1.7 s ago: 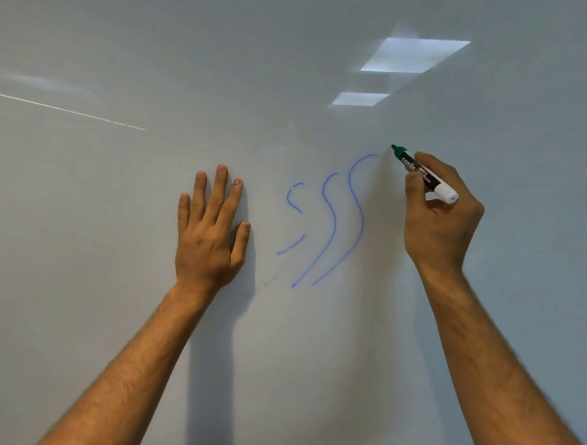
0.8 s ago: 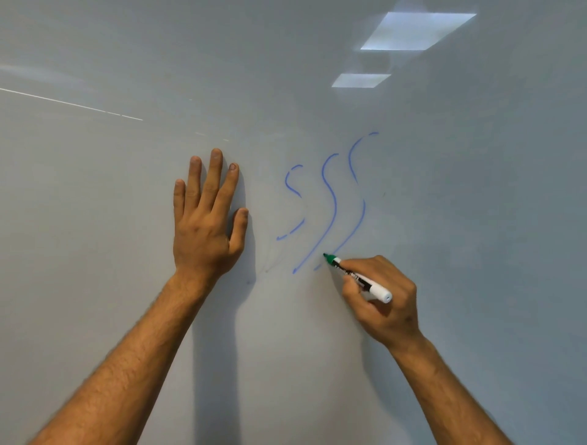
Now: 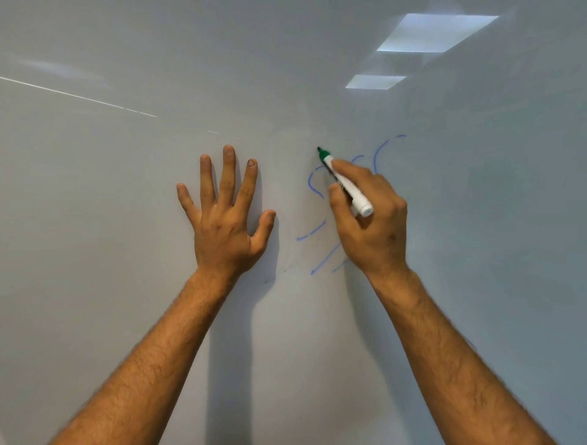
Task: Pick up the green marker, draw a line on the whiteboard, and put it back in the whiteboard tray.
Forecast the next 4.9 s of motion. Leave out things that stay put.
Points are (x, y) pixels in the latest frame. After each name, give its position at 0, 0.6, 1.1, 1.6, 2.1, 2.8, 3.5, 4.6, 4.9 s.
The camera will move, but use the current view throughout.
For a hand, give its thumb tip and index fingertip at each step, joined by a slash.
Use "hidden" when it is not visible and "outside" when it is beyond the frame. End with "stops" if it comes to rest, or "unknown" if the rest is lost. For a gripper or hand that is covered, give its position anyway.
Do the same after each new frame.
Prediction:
green marker with black-and-white barrel: (347, 184) (300, 315) (324, 262) (330, 159) (278, 220) (264, 317) (274, 310) (236, 344) (251, 348)
left hand: (270, 206)/(246, 159) (270, 206)/(245, 161) (258, 207)/(243, 160) (217, 199)/(191, 149) (215, 201)/(191, 151) (181, 208)/(197, 164) (178, 313)/(203, 265) (240, 350)/(238, 290) (243, 349)/(253, 333)
right hand: (340, 182)/(340, 159) (299, 304)/(290, 297) (318, 254)/(313, 237) (325, 157)/(328, 135) (279, 222)/(272, 208) (262, 316)/(254, 304) (285, 313)/(279, 309) (272, 333)/(264, 316) (296, 311)/(276, 308)

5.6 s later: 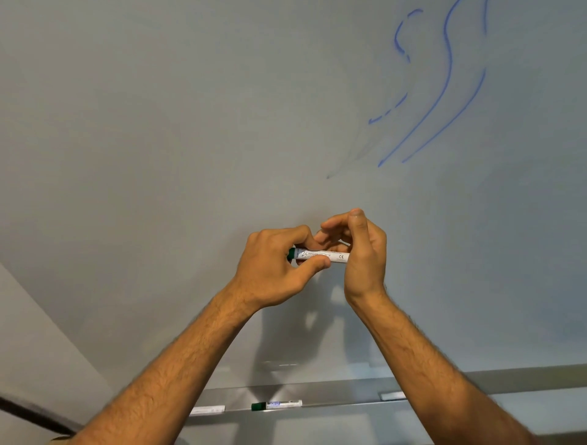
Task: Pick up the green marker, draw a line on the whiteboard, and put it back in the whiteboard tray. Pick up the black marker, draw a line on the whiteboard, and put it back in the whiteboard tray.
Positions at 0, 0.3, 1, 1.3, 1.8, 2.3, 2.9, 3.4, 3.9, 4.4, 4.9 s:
green marker with black-and-white barrel: (317, 256) (308, 271) (298, 335) (289, 345) (290, 371) (325, 383) (335, 397) (392, 416) outside outside outside
left hand: (330, 256)/(320, 253) (319, 274)/(312, 272) (274, 341)/(278, 333) (264, 350)/(269, 342) (265, 378)/(270, 371) (301, 395)/(301, 380) (317, 412)/(312, 390) (368, 417)/(371, 413) outside outside outside
right hand: (352, 213)/(323, 229) (317, 247)/(309, 257) (315, 339)/(313, 332) (312, 345)/(308, 341) (317, 364)/(317, 359) (355, 386)/(354, 376) (362, 405)/(360, 389) (420, 420)/(416, 414) outside outside outside

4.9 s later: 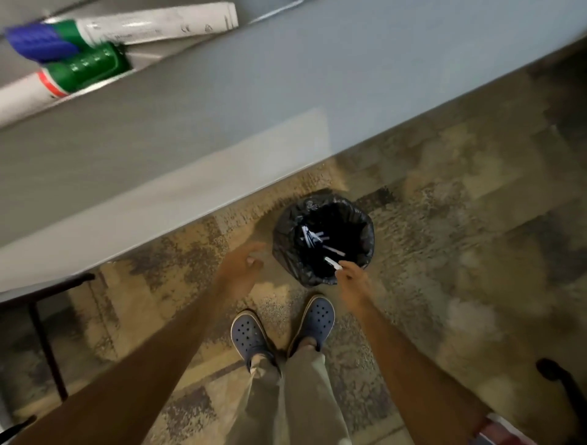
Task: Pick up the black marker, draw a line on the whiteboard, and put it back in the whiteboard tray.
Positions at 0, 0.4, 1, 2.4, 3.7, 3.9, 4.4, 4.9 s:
left hand: (256, 258)/(260, 245) (236, 265)/(239, 238) unknown
right hand: (338, 272)/(337, 264) (315, 272)/(313, 249) unknown

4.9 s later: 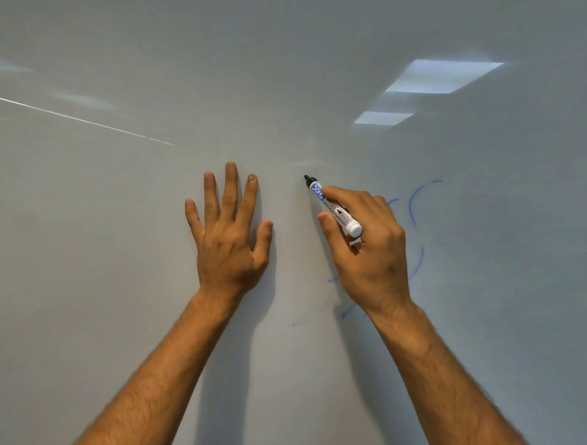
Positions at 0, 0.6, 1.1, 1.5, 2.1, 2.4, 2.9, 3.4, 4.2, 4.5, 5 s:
black marker with blue label and green cap: (333, 206) (322, 330) (331, 280) (312, 196) (304, 330) (275, 370) (302, 184) (265, 234) (306, 352) (349, 364) (402, 417)
left hand: (265, 217)/(245, 174) (264, 218)/(246, 175) (260, 217)/(249, 175) (226, 221)/(206, 176) (222, 222)/(205, 174) (222, 222)/(205, 176) (216, 224)/(201, 175) (216, 224)/(201, 176) (190, 240)/(200, 184) (202, 268)/(212, 236) (276, 406)/(307, 357)
right hand: (329, 208)/(329, 189) (322, 321)/(318, 319) (328, 272)/(329, 254) (305, 200)/(309, 173) (304, 324)/(296, 323) (276, 362)/(269, 359) (294, 188)/(299, 158) (261, 238)/(259, 209) (307, 349)/(298, 335) (347, 359)/(334, 345) (408, 394)/(377, 396)

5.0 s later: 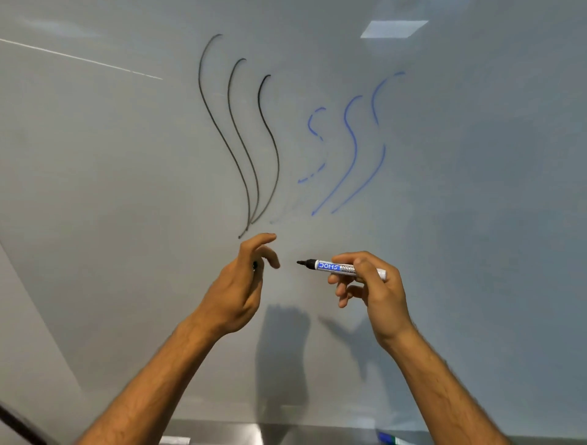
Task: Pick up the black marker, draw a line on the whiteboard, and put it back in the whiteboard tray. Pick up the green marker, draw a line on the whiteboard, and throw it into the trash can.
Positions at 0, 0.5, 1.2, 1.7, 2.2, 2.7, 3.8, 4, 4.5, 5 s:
black marker with blue label and green cap: (343, 269) (355, 287) (288, 312) (217, 346) (178, 390) (166, 419) (164, 430) (172, 432) stops
left hand: (254, 276)/(274, 237) (303, 299)/(306, 243) (288, 312)/(284, 312) (211, 346)/(211, 346) (151, 397)/(159, 387) (134, 425)/(147, 415) (142, 441)/(146, 417) (169, 430)/(179, 412) outside/(277, 436) outside/(343, 441)
right hand: (356, 260)/(333, 264) (365, 276)/(346, 282) (295, 303)/(286, 309) (227, 341)/(220, 347) (196, 391)/(195, 389) (185, 420)/(190, 411) (190, 439)/(201, 425) (214, 433)/(223, 416) outside outside/(403, 444)

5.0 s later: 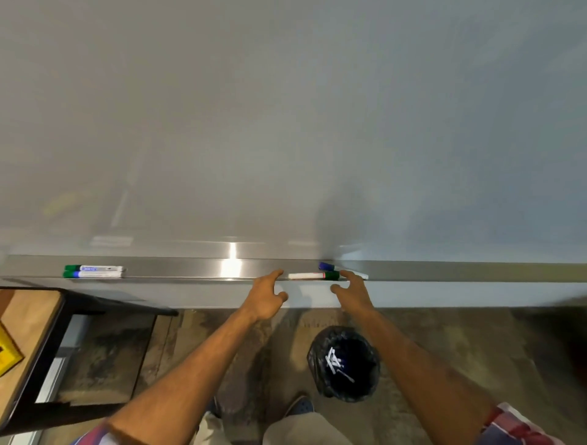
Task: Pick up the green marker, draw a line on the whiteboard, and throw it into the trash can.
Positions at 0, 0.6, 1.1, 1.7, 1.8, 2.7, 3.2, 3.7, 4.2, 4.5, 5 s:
green marker with red band: (314, 275) (306, 271) (252, 226) (166, 181) (151, 156) hidden hidden hidden outside outside hidden
left hand: (286, 294)/(282, 270) (288, 267)/(291, 262) (240, 228)/(252, 217) (120, 192)/(147, 177) (96, 170)/(124, 179) unknown
right hand: (333, 287)/(340, 271) (324, 287)/(323, 273) (235, 249)/(230, 243) (122, 172)/(116, 184) (98, 151)/(94, 167) unknown

